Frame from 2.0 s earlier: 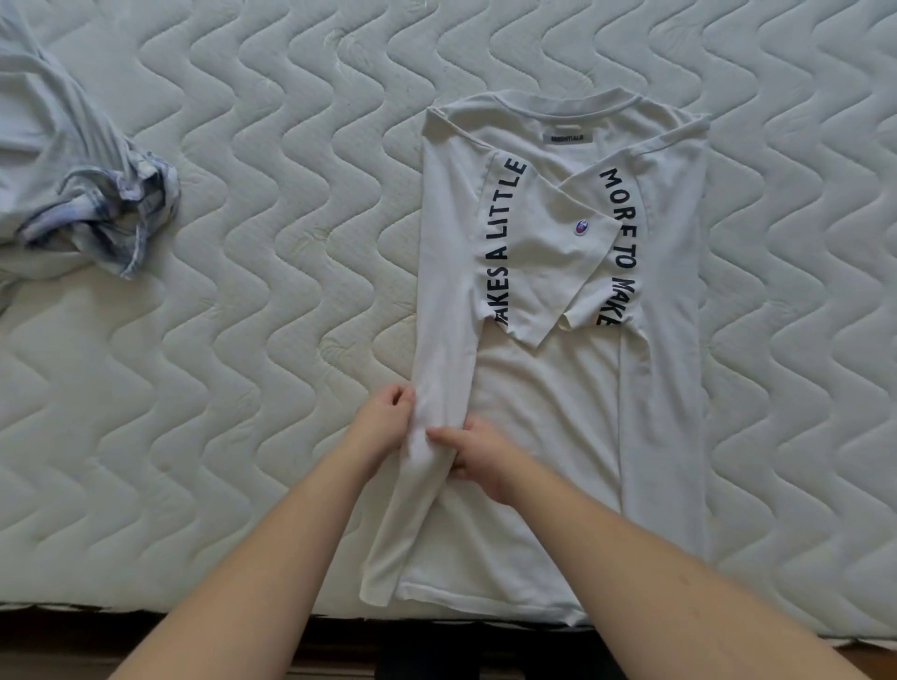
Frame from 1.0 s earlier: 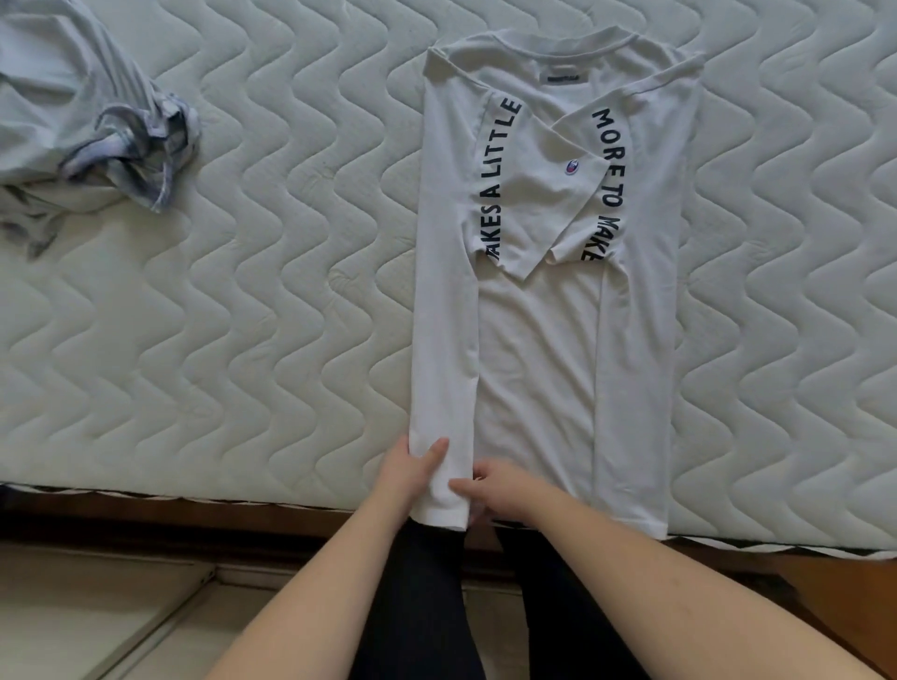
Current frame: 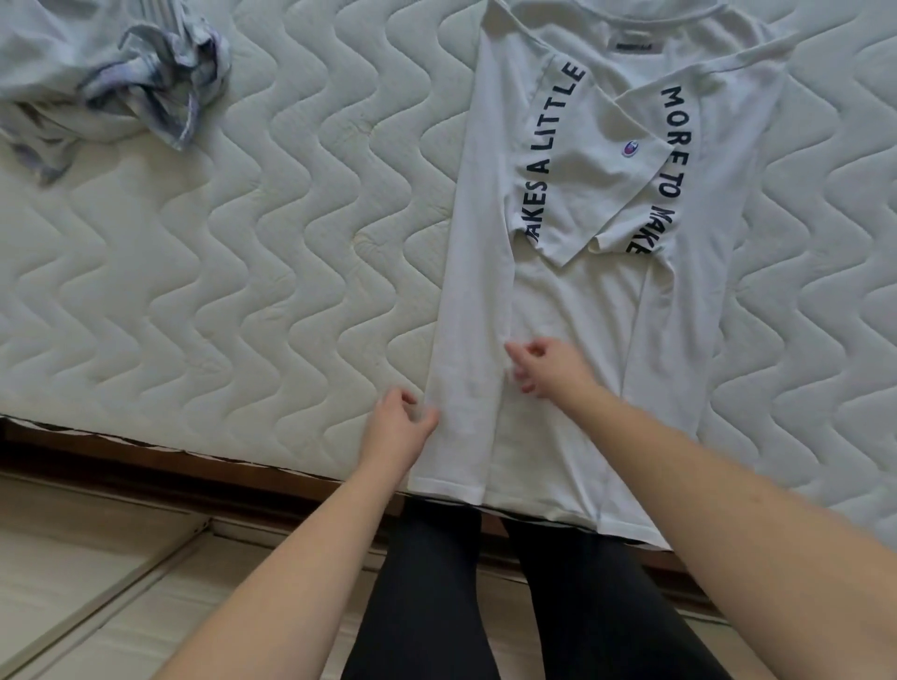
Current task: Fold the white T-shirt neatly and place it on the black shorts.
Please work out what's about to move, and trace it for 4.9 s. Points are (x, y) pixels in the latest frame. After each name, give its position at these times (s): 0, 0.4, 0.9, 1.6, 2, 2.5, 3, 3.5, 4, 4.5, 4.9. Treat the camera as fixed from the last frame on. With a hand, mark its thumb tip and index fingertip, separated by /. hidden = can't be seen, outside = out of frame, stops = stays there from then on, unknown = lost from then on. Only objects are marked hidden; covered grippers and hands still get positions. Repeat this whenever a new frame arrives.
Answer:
left hand: (436, 409)/(415, 406) (451, 262)/(437, 253) (460, 234)/(449, 239) (460, 315)/(450, 317) (452, 436)/(438, 417) (436, 471)/(424, 463) (439, 429)/(420, 420) (426, 382)/(423, 387) (459, 243)/(450, 241) (471, 167)/(467, 170) (468, 62)/(475, 24)
right hand: (504, 343)/(515, 363) (525, 216)/(522, 229) (534, 212)/(541, 228) (484, 356)/(490, 356) (477, 452)/(482, 453) (502, 494)/(508, 500) (503, 426)/(507, 428) (487, 412)/(497, 429) (526, 245)/(540, 248) (532, 211)/(533, 217) (531, 209)/(528, 218)

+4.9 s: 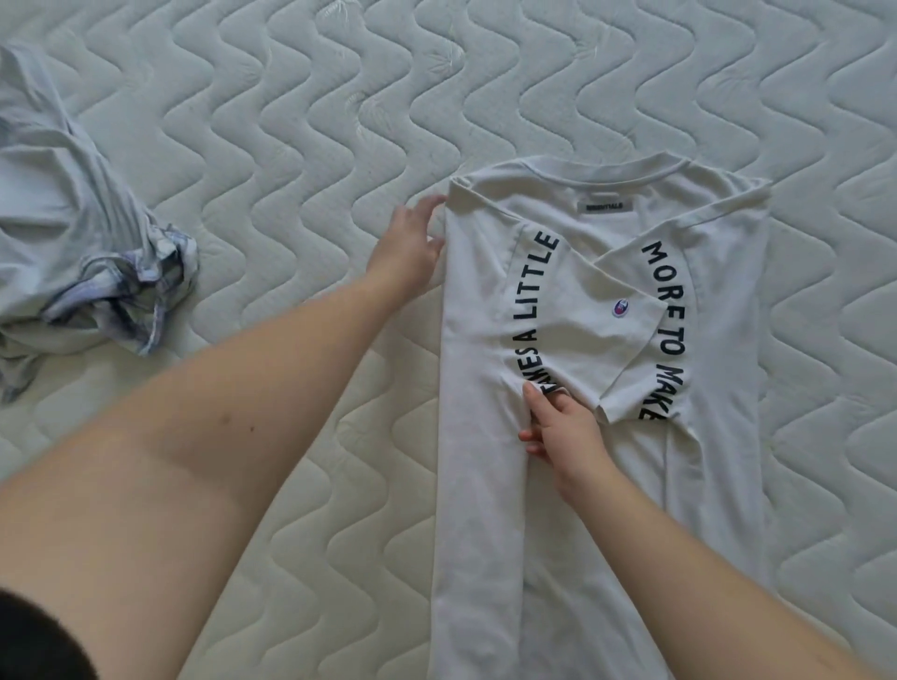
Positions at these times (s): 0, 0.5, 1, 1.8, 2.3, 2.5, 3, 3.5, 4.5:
white T-shirt with black lettering: (603, 428) (601, 426) (601, 427) (597, 423) (591, 422) (605, 441) (640, 505) (703, 624) outside
left hand: (437, 239)/(439, 203) (442, 190)/(439, 192) (465, 184)/(454, 176) (480, 508)/(458, 485) outside/(450, 659) outside outside outside outside
right hand: (525, 383)/(523, 392) (521, 393)/(521, 413) (508, 415)/(514, 433) (648, 557)/(673, 526) outside outside outside outside outside

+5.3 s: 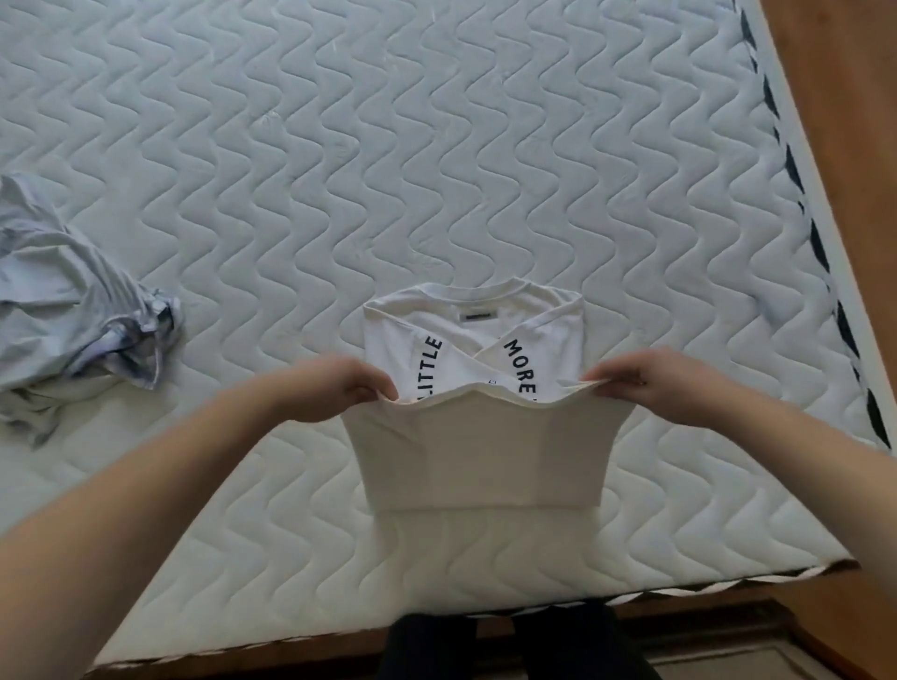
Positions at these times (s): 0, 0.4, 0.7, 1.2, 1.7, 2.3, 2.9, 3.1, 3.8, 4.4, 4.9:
white T-shirt with black lettering: (479, 421) (475, 385) (480, 382) (482, 385) (480, 380) (473, 209) (482, 317) stops
left hand: (373, 393)/(391, 399) (381, 310)/(390, 305) (393, 296)/(402, 292) (395, 293)/(396, 287) (395, 307)/(387, 299) (321, 173)/(332, 166) (391, 413)/(415, 390) (399, 456)/(415, 411) (389, 382)/(383, 386) (396, 385)/(396, 392) (407, 397)/(398, 397)
right hand: (596, 391)/(579, 385) (556, 311)/(547, 307) (554, 293)/(546, 292) (553, 298)/(553, 286) (551, 303)/(558, 290) (607, 177)/(605, 169) (600, 397)/(578, 384) (596, 435)/(578, 398) (590, 366)/(594, 368) (584, 367)/(577, 373) (580, 375)/(592, 378)

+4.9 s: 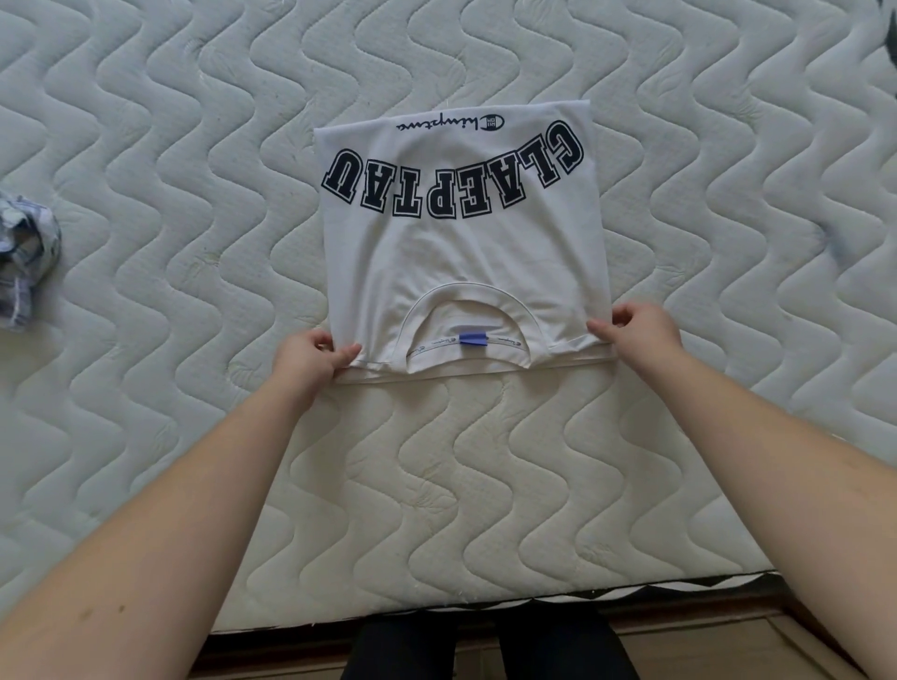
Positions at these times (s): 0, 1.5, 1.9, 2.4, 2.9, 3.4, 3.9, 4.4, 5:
white T-shirt with black lettering: (465, 241) (389, 319) (328, 347) (309, 350) (298, 362) (319, 358) (302, 356) (156, 328) hidden
left hand: (361, 348)/(349, 348) (230, 295)/(232, 290) (204, 232)/(206, 224) (195, 296)/(195, 288) (217, 426)/(216, 462) (239, 472)/(245, 456) (228, 459)/(245, 448) outside unknown
right hand: (586, 324)/(600, 328) (401, 491)/(402, 501) (258, 503)/(265, 509) (217, 458)/(212, 483) (241, 269)/(238, 240) (242, 240)/(267, 225) (236, 237)/(261, 232) (330, 169)/(333, 198) unknown

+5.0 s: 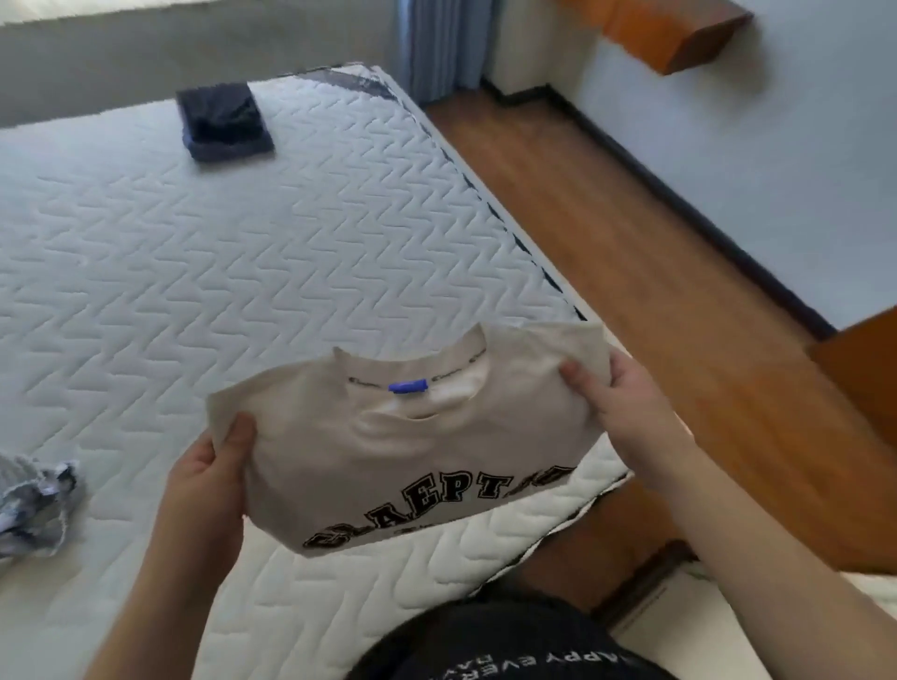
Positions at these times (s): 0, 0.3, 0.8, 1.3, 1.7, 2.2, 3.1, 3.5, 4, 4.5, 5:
white T-shirt with black lettering: (418, 437) (504, 460) (665, 523) (786, 433) (805, 361) (832, 347) outside outside (790, 145) (716, 88) (659, 10)
left hand: (243, 414)/(265, 417) (368, 373)/(381, 386) (582, 370)/(589, 388) (752, 327)/(736, 345) (768, 275)/(765, 286) (788, 249)/(782, 263) (884, 189)/(879, 200) (866, 154)/(848, 171) (748, 106)/(749, 109) (671, 48)/(669, 57) (611, 3)/(615, 0)
right hand: (562, 355)/(554, 345) (702, 461)/(690, 448) outside outside outside outside outside outside (866, 93)/(846, 102) (769, 32)/(753, 44) outside

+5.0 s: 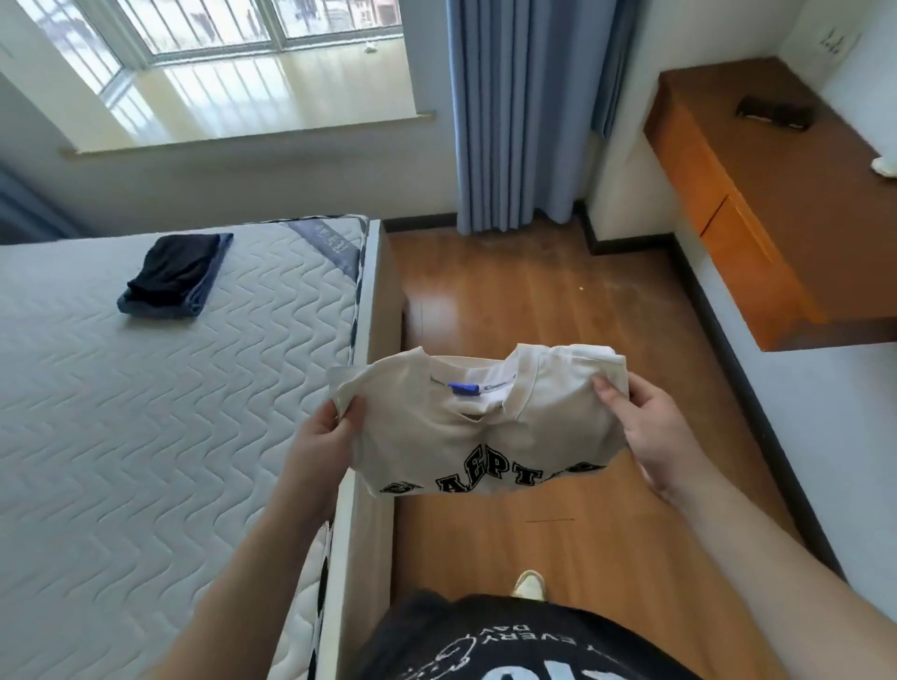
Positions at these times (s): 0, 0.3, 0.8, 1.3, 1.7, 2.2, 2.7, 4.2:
white T-shirt with black lettering: (484, 425) (450, 339) (410, 211) (388, 157) (361, 125) (318, 155) (296, 176) (266, 257)
left hand: (360, 401)/(377, 394) (336, 315)/(352, 308) (334, 206)/(347, 203) (323, 161)/(331, 159) (308, 144)/(309, 152) (273, 180)/(275, 181) (257, 207)/(258, 209) (210, 298)/(204, 296)
right hand: (594, 376)/(579, 370) (539, 280)/(527, 277) (471, 169)/(464, 168) (427, 117)/(421, 118) (378, 76)/(373, 89) (319, 114)/(316, 122) (297, 142)/(290, 145) (248, 228)/(242, 231)

